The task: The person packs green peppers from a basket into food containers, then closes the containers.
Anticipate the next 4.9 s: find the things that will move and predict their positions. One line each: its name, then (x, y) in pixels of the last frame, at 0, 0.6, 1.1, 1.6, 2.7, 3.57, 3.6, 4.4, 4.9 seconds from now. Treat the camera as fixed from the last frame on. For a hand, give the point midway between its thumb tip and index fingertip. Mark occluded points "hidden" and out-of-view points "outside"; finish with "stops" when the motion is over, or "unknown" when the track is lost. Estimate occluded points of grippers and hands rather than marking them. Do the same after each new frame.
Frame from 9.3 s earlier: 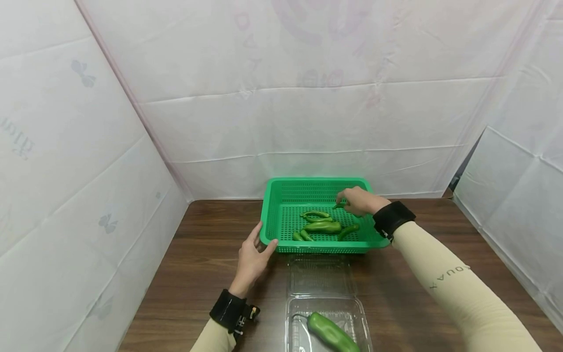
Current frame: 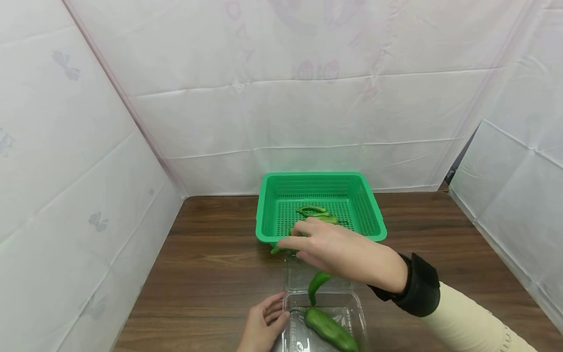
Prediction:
bunch of curved green peppers: (310, 274) (309, 284) (308, 293) (312, 306) (316, 327) (318, 333) stops
right hand: (282, 255) (279, 269) (284, 279) (294, 288) (298, 311) (302, 321) (302, 322) (304, 331) (303, 331)

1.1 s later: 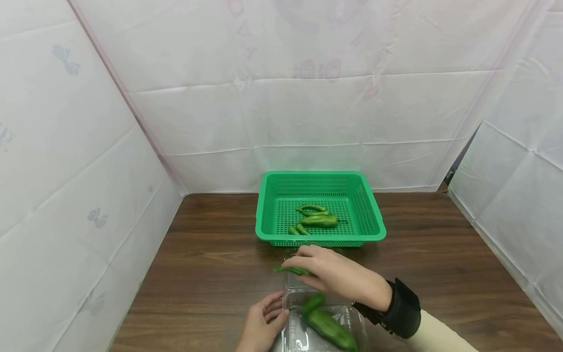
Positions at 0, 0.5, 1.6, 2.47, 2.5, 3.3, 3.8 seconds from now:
bunch of curved green peppers: (308, 291) (312, 305) (315, 325) (317, 332) stops
right hand: (283, 277) (294, 286) (297, 309) (301, 320) (301, 320) (303, 330) (302, 329)

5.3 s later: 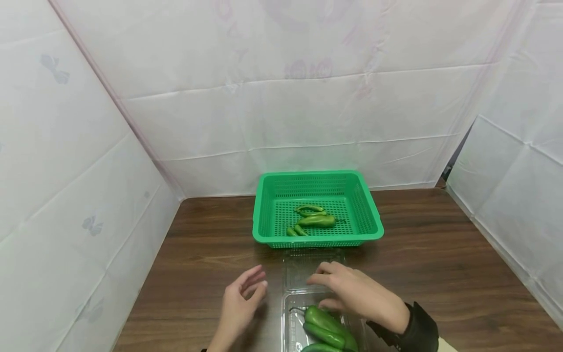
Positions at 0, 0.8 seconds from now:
left hand: (257, 276) (245, 247)
right hand: (306, 298) (305, 252)

